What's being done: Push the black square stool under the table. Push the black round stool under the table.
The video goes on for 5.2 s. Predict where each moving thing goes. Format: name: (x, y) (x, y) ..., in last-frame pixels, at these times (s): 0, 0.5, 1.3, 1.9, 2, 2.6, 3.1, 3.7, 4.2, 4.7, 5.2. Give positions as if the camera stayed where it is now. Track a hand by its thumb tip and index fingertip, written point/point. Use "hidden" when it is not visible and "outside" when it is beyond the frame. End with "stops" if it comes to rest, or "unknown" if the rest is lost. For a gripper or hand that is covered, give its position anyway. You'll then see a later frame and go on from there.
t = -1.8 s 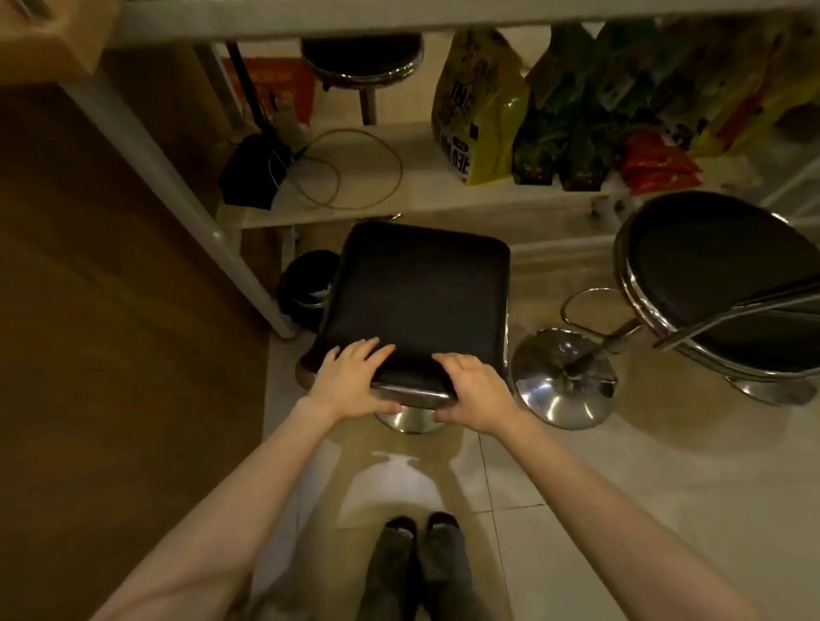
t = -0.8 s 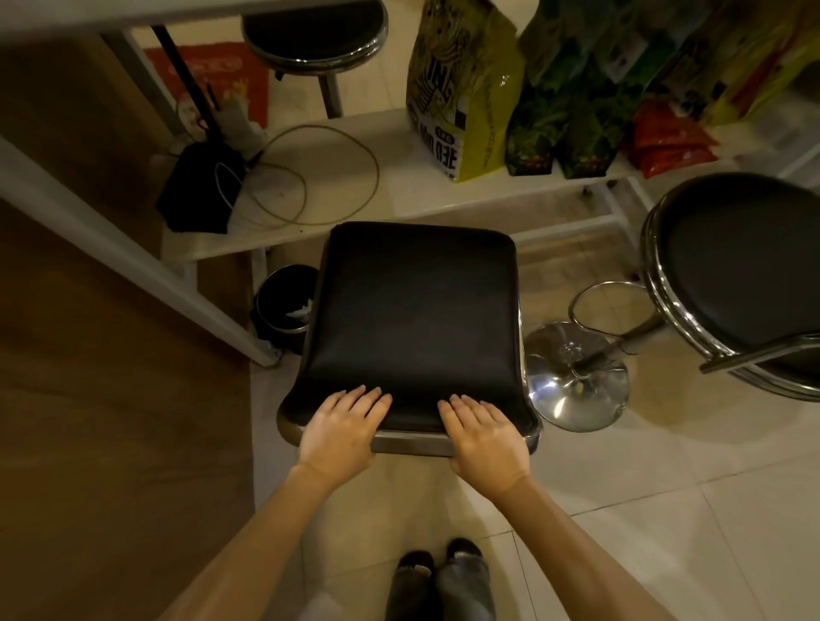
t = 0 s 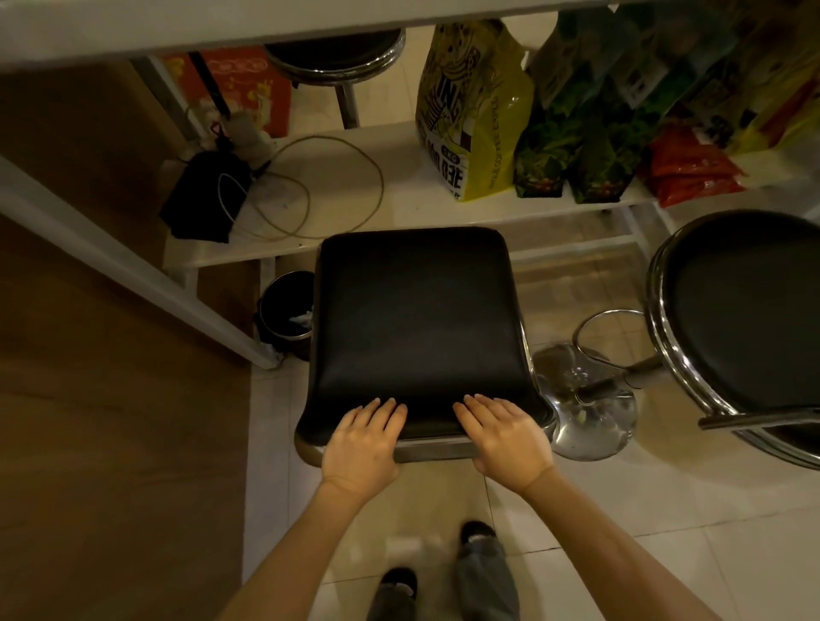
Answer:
black round stool with chrome backrest: (743, 327) (743, 327) (743, 327) (743, 327) (743, 327) (741, 333) (715, 331) (705, 312) (674, 281) (650, 251) (650, 248)
left hand: (404, 456)/(397, 416) (441, 461)/(422, 420) (518, 454)/(483, 357) outside outside outside outside outside outside outside outside
right hand: (477, 459)/(460, 413) (501, 441)/(484, 404) (520, 448)/(527, 355) outside outside outside outside outside outside outside outside

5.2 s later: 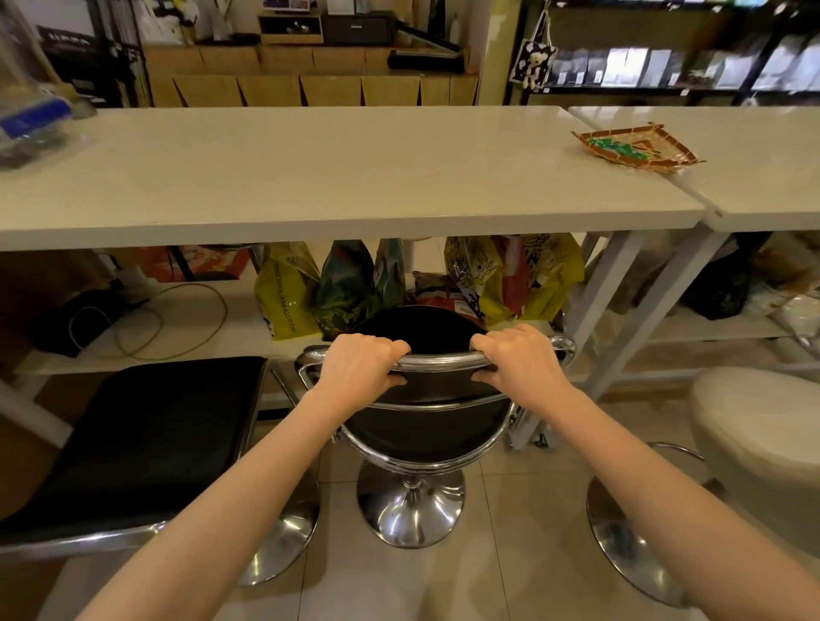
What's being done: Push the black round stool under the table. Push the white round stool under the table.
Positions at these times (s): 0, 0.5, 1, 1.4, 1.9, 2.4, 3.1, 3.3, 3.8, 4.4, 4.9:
black round stool with chrome backrest: (423, 391) (419, 392) (413, 376) stops
white round stool: (758, 442) (758, 442) (758, 442) (758, 442) (758, 442) (758, 442) outside outside outside (801, 432) (757, 399)
left hand: (409, 364)/(405, 339) (420, 366)/(415, 340) (492, 371)/(462, 279) (654, 398)/(650, 302) outside outside outside outside outside outside outside
right hand: (481, 385)/(487, 360) (489, 381)/(500, 355) (498, 367)/(512, 285) (665, 395)/(731, 315) outside outside outside outside outside outside outside

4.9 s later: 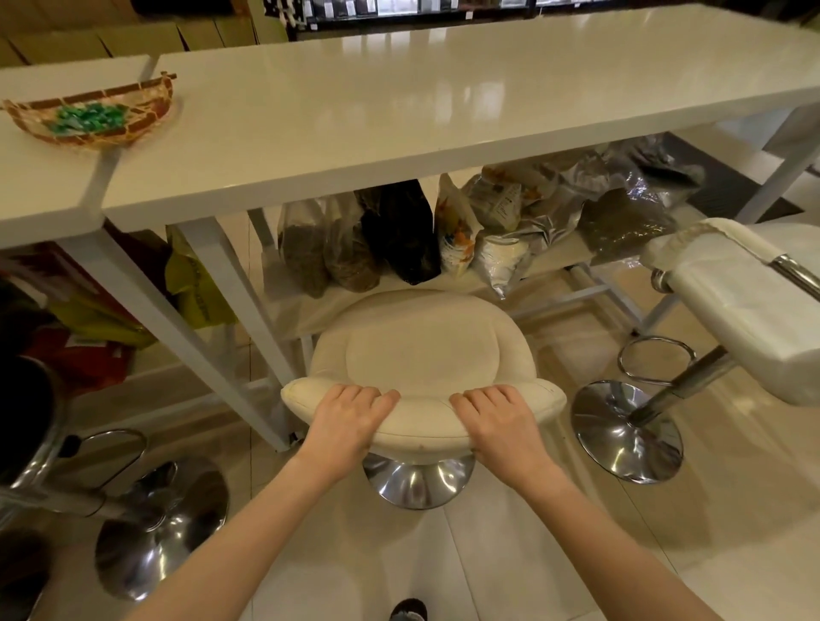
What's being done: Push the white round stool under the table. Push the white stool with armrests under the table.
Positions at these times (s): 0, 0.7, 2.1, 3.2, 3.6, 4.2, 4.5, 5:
white round stool: (423, 371) (432, 364) (664, 353) stops
white stool with armrests: (753, 305) (753, 305) (753, 305) (753, 305) (753, 305) (743, 313) (729, 312) (720, 313)
left hand: (359, 440)/(389, 396) (390, 453)/(414, 398) (579, 424)/(510, 338) outside outside outside outside outside
right hand: (484, 426)/(462, 409) (498, 433)/(478, 396) (599, 397)/(598, 306) outside outside outside outside outside

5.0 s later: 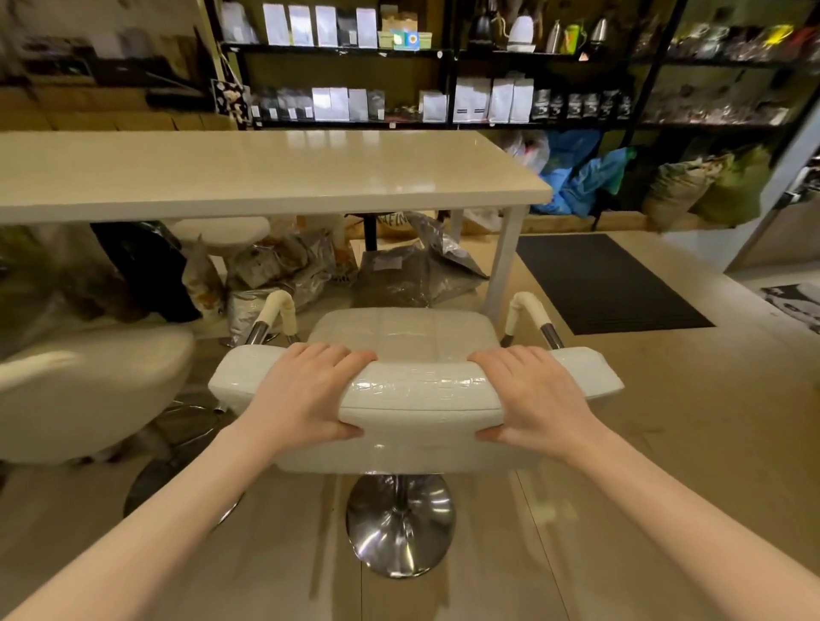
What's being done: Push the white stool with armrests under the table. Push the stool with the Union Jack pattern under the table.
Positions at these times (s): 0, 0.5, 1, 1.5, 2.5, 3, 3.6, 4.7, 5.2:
white stool with armrests: (410, 391) (407, 393) (405, 386) (398, 370) (380, 348) (396, 351) (386, 354) (391, 304) (391, 304)
left hand: (362, 445)/(371, 365) (356, 448)/(367, 369) (361, 429)/(371, 353) (356, 390)/(364, 323) (344, 348)/(352, 291) (373, 348)/(374, 290) (420, 326)/(378, 276) (693, 148)/(650, 99) (646, 140)/(618, 108)
right hand: (479, 441)/(474, 365) (476, 444)/(471, 366) (473, 422)/(469, 350) (459, 384)/(455, 323) (431, 354)/(428, 292) (453, 347)/(445, 286) (461, 344)/(465, 263) (697, 175)/(750, 115) (666, 142)/(684, 102)

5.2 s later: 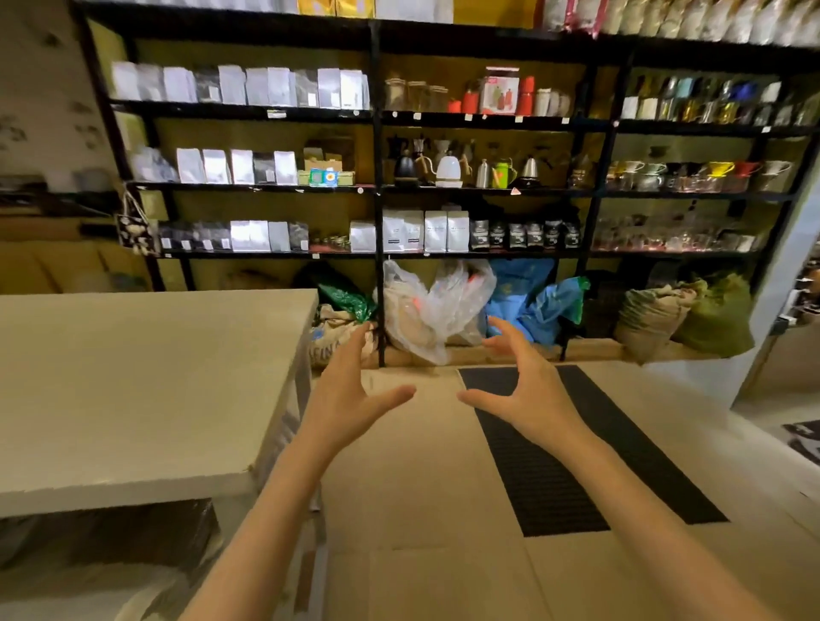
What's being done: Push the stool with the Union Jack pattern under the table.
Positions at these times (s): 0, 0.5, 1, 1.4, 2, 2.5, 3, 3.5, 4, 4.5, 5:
Union Jack stool: hidden hidden hidden (218, 354) (218, 354) (222, 356) (216, 366) (215, 370) (194, 390) (163, 410) (164, 419)
left hand: (415, 382)/(369, 315) (392, 296)/(379, 282) (371, 259)/(359, 251) (337, 250)/(325, 245) (277, 275)/(256, 275) (266, 297)/(246, 306) (258, 301)/(253, 312) (255, 301)/(255, 295) (239, 307)/(239, 320) (212, 314)/(213, 317) (202, 315)/(201, 331)
right hand: (455, 391)/(485, 311) (442, 298)/(441, 281) (399, 256)/(396, 244) (361, 248)/(352, 238) (287, 269)/(270, 260) (264, 294)/(239, 293) (260, 302)/(243, 303) (256, 301)/(236, 308) (240, 308)/(217, 314) (213, 319)/(188, 327) (204, 313)/(182, 327)

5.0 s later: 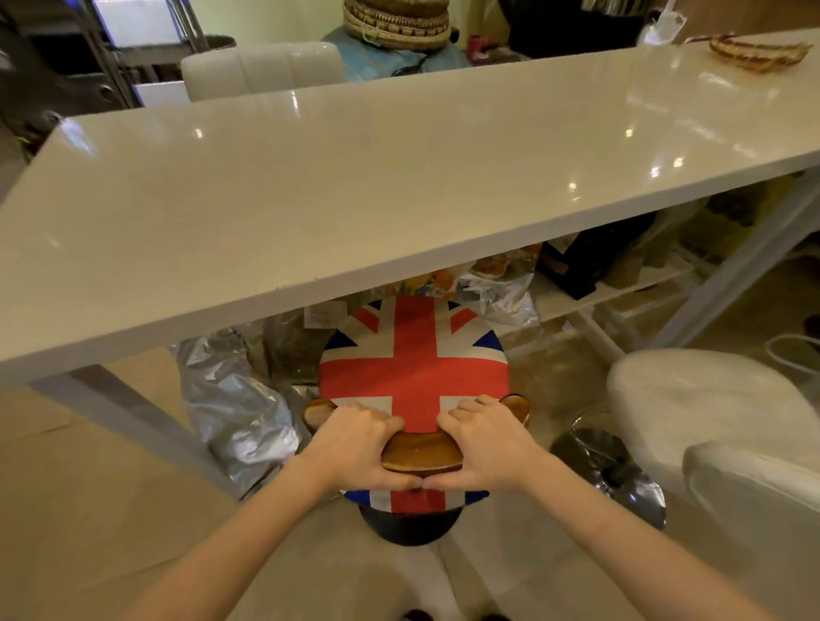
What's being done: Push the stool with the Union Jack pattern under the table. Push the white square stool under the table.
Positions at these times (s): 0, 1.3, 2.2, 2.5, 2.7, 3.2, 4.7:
white square stool: (724, 435) (724, 435) (724, 435) (779, 443) (763, 441) (753, 443) (681, 361)
left hand: (425, 479)/(393, 442) (577, 430)/(541, 366) outside outside outside outside (819, 421)/(793, 374)
right hand: (418, 479)/(441, 429) (556, 439)/(550, 366) outside outside outside outside outside

